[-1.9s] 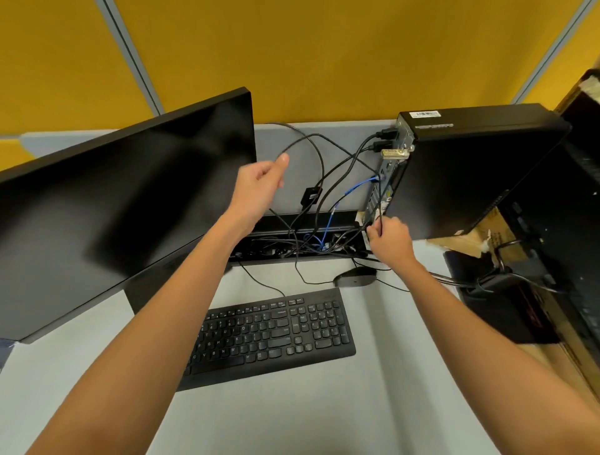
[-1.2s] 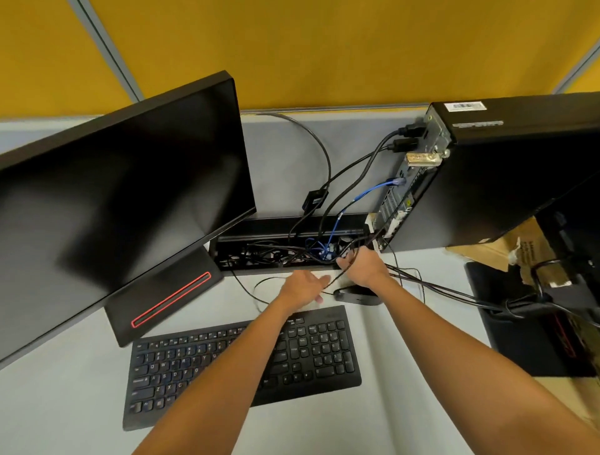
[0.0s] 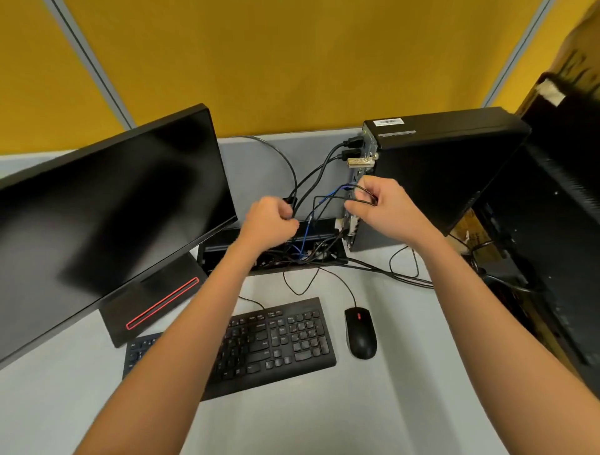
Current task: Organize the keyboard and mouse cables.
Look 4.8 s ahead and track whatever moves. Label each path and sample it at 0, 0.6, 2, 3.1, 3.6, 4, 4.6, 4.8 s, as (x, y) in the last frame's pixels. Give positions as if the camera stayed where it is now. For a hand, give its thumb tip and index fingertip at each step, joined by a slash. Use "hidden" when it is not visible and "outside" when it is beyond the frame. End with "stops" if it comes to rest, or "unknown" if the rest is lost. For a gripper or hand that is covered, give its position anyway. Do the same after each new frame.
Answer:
thin black USB mouse cable: (319, 199) (311, 162) (295, 247) (285, 211) (287, 158) (290, 160) (301, 226) (298, 249)
left hand: (292, 222)/(291, 216) (270, 176)/(283, 188) (264, 245)/(247, 239) (253, 168)/(255, 170) (245, 116)/(240, 129) (280, 118)/(267, 131) (299, 210)/(301, 208) (290, 241)/(288, 235)
right hand: (347, 204)/(367, 207) (342, 212)/(343, 214) (348, 267)/(349, 254) (332, 217)/(328, 231) (350, 219)/(353, 235) (364, 287)/(368, 272) (357, 238)/(360, 240) (349, 313)/(362, 305)

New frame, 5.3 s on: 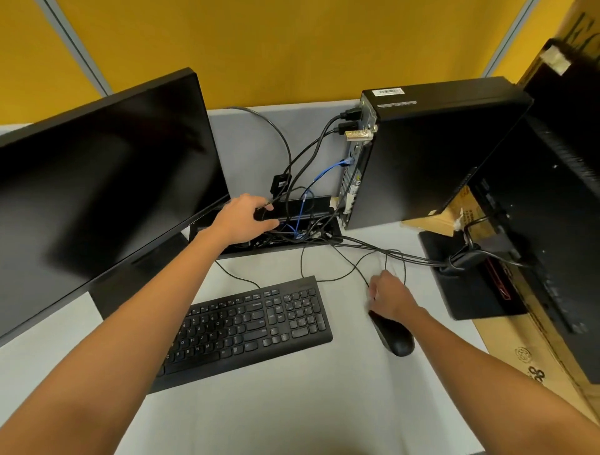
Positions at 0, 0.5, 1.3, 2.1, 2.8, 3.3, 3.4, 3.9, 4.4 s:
black wired mouse: (393, 333) (387, 317) stops
thin black USB mouse cable: (305, 246) (333, 219) (271, 165) (330, 235) (318, 204) (318, 200) (326, 206) (330, 165) (305, 190)
left hand: (277, 222)/(271, 210) (332, 223)/(332, 191) (278, 68)/(252, 75) (325, 222)/(319, 239) (318, 192)/(319, 211) (310, 189)/(303, 210) (327, 185)/(321, 208) (321, 180)/(311, 197) (285, 186)/(280, 205)
right hand: (374, 299)/(374, 294) (345, 220)/(343, 213) (345, 289)/(340, 293) (387, 245)/(388, 259) (323, 203)/(317, 201) (353, 230)/(346, 220) (334, 212)/(326, 195) (349, 160)/(346, 177) (363, 215)/(365, 192)

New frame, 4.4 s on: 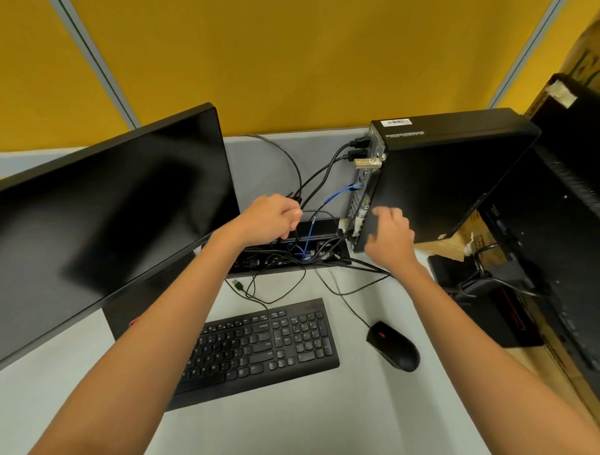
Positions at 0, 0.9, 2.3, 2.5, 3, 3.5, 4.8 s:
thin black USB mouse cable: (314, 216) (320, 186) (310, 198) (325, 202) (306, 205) (320, 196) (308, 228)
left hand: (295, 211)/(290, 230) (264, 163)/(259, 182) (272, 198)/(273, 204) (315, 204)/(316, 218) (300, 197)/(298, 217) (292, 197)/(293, 220) (304, 206)/(328, 203)
right hand: (371, 240)/(373, 217) (403, 217)/(393, 225) (349, 242)/(355, 230) (319, 214)/(315, 179) (323, 226)/(314, 200) (358, 227)/(359, 197) (318, 242)/(312, 258)

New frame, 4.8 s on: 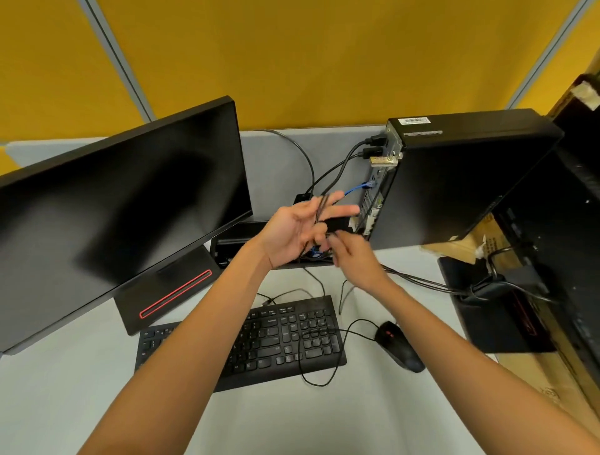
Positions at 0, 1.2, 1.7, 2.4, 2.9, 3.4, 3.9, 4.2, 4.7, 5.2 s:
thin black USB mouse cable: (322, 225) (320, 237) (319, 234) (320, 222) (326, 232) (337, 238) (340, 226) (335, 227) (337, 225) (362, 233)
left hand: (319, 203)/(343, 200) (322, 230)/(329, 251) (322, 193)/(340, 202) (319, 190)/(343, 190) (329, 203)/(347, 245) (343, 214)/(353, 240) (336, 203)/(338, 221) (336, 211)/(341, 225) (324, 209)/(334, 217) (351, 218)/(356, 224)
right hand: (331, 240)/(324, 255) (331, 225)/(332, 234) (316, 271)/(328, 285) (329, 249)/(322, 273) (351, 215)/(348, 229) (356, 230)/(352, 209) (342, 216)/(333, 211) (338, 215)/(336, 220) (338, 219)/(335, 219) (352, 274)/(338, 271)

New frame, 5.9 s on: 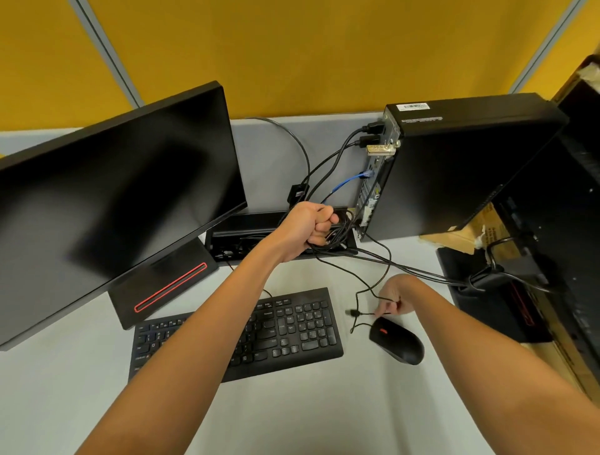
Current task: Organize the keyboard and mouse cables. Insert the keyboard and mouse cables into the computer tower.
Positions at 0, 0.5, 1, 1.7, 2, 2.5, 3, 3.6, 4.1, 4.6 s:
thin black USB mouse cable: (343, 232) (328, 241) (327, 242) (323, 238) (318, 246) (323, 250) (319, 232) (320, 229) (342, 202) (340, 215)
left hand: (326, 215)/(333, 223) (314, 224)/(320, 219) (319, 224)/(336, 223) (307, 218)/(325, 221) (311, 222)/(316, 222) (327, 228)/(328, 229) (322, 204)/(317, 208) (303, 206)/(309, 210) (337, 187)/(347, 184) (360, 171)/(359, 168)
right hand: (379, 316)/(379, 316) (345, 248)/(339, 253) (343, 220)/(325, 218) (335, 223)/(324, 220) (316, 212)/(313, 208) (346, 232)/(329, 235) (323, 227)/(323, 227) (360, 204)/(350, 204) (354, 179)/(344, 182) (345, 184)/(342, 181)

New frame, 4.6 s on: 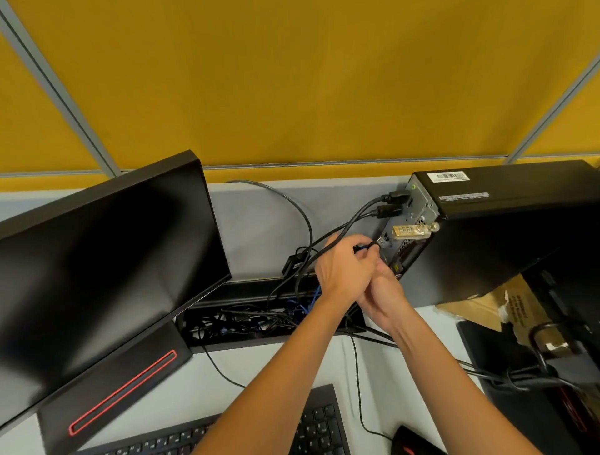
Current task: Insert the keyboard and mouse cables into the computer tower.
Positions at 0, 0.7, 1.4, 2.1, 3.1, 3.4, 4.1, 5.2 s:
thin black USB mouse cable: (352, 300) (329, 302) (328, 304) (326, 301) (330, 305) (329, 303) (331, 304) (333, 307)
left hand: (375, 245)/(373, 240) (369, 235)/(373, 235) (370, 235)/(374, 238) (372, 239)/(374, 234) (365, 238)/(367, 234) (367, 238)/(369, 234) (366, 236)/(365, 236) (360, 265)/(362, 265)
right hand: (356, 258)/(354, 259) (392, 299)/(378, 299) (406, 187)/(403, 182) (412, 194)/(405, 182) (401, 193)/(399, 186) (401, 193)/(399, 188) (398, 191)/(398, 188) (394, 192)/(400, 188)

